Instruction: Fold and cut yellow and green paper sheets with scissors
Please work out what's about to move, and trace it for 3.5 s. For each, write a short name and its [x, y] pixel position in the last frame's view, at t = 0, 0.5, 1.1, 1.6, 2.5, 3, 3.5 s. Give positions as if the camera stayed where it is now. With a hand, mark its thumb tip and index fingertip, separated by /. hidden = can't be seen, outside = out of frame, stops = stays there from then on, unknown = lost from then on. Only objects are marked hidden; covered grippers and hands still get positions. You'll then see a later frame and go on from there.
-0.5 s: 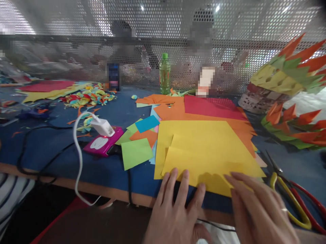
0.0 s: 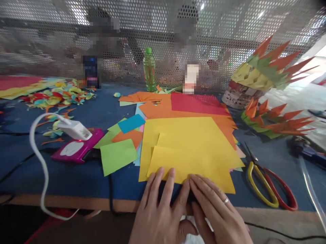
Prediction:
scissors with yellow and red handles: [266, 178] [266, 178] [266, 178] [266, 178] [266, 178] [262, 177] [255, 174]
left hand: [196, 226]/[190, 181] [189, 215]/[181, 182] [182, 219]/[181, 182] [167, 217]/[158, 177] [164, 216]/[155, 177] [162, 210]/[156, 174] [161, 162]/[162, 142]
right hand: [199, 203]/[190, 185] [196, 203]/[188, 184] [217, 205]/[207, 186] [225, 209]/[218, 188] [238, 216]/[236, 195] [274, 201]/[271, 180] [264, 181]/[259, 167]

